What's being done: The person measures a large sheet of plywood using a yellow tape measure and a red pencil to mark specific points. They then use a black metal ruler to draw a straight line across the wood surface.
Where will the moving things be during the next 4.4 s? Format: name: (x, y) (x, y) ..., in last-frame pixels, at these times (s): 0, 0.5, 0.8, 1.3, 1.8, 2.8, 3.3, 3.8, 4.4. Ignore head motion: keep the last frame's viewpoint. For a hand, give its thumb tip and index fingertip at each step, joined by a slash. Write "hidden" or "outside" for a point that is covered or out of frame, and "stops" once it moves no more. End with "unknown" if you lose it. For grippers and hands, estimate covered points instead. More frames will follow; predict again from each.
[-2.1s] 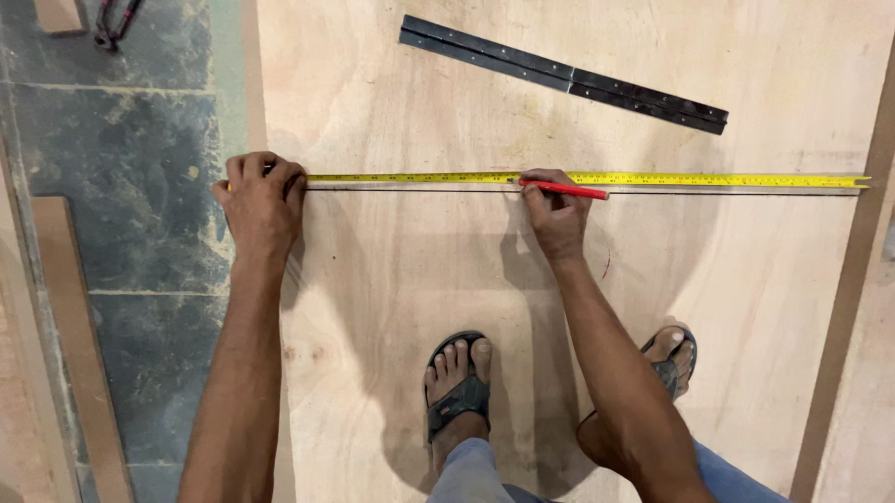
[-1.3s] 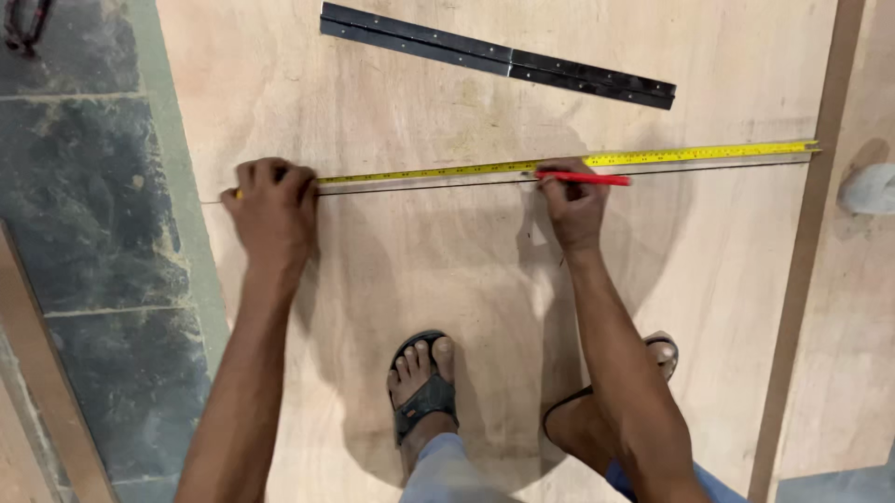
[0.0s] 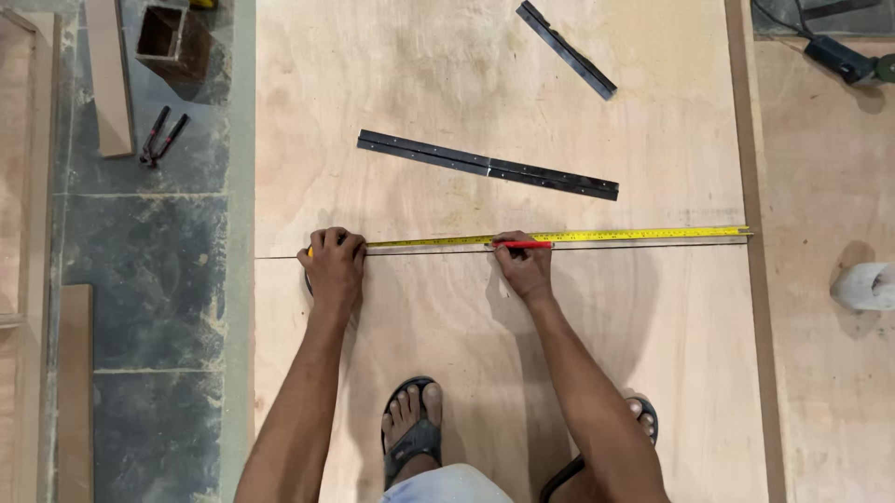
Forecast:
yellow tape measure: (482, 239) (481, 239) (481, 240) (483, 240) (487, 240) (514, 239) (495, 202) (346, 210) (402, 253)
red pencil: (522, 245) (521, 247) (522, 249) (525, 249) (524, 250) (551, 258) (540, 273) (470, 278) (539, 250)
left hand: (362, 248)/(361, 244) (362, 248)/(361, 245) (361, 247)/(360, 244) (361, 248)/(359, 244) (362, 249)/(360, 245) (357, 241)/(357, 234) (361, 242)/(361, 236) (405, 243)/(418, 243) (369, 251)/(384, 263)
right hand: (499, 248)/(496, 242) (499, 246)/(498, 240) (501, 248)/(498, 241) (499, 249)/(497, 245) (500, 251)/(496, 246) (524, 260)/(517, 260) (516, 264)/(507, 257) (440, 261)/(440, 256) (503, 255)/(520, 243)

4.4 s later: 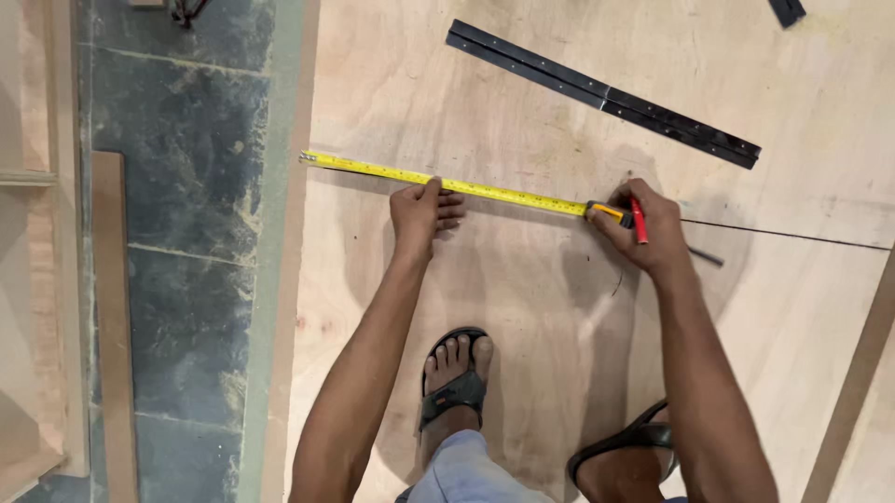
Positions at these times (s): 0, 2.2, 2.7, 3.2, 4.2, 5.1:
yellow tape measure: (473, 189) (516, 194) (532, 194) (525, 201) (487, 196) (481, 197)
red pencil: (638, 218) hidden hidden hidden (687, 234) (657, 216)
left hand: (436, 178)/(449, 195) (454, 175)/(468, 192) (457, 182)/(469, 196) (454, 180)/(469, 193) (440, 186)/(448, 202) (435, 186)/(442, 203)

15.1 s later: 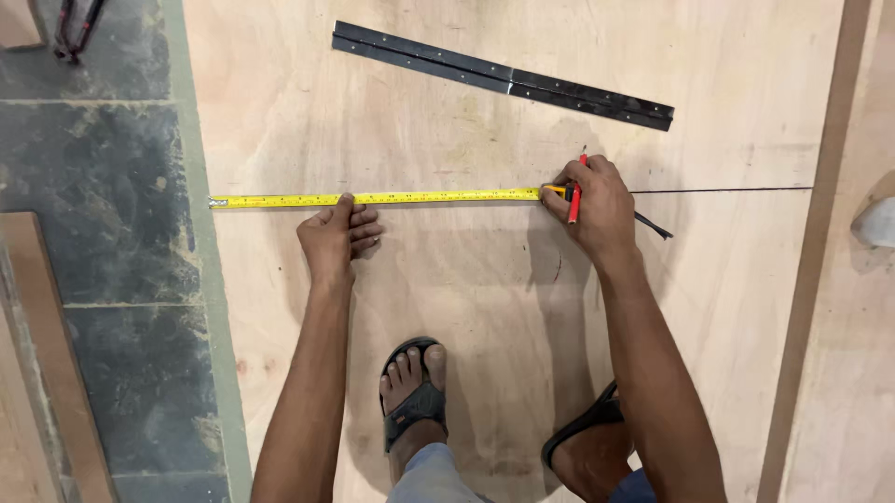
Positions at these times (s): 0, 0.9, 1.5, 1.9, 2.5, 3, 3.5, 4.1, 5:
left hand: (349, 192)/(362, 208) (351, 191)/(363, 207) (350, 191)/(362, 207) (352, 191)/(364, 206) (352, 192)/(364, 207) (379, 209)/(382, 214) (450, 241)/(451, 212) (450, 237)/(443, 201) (444, 237)/(441, 202)

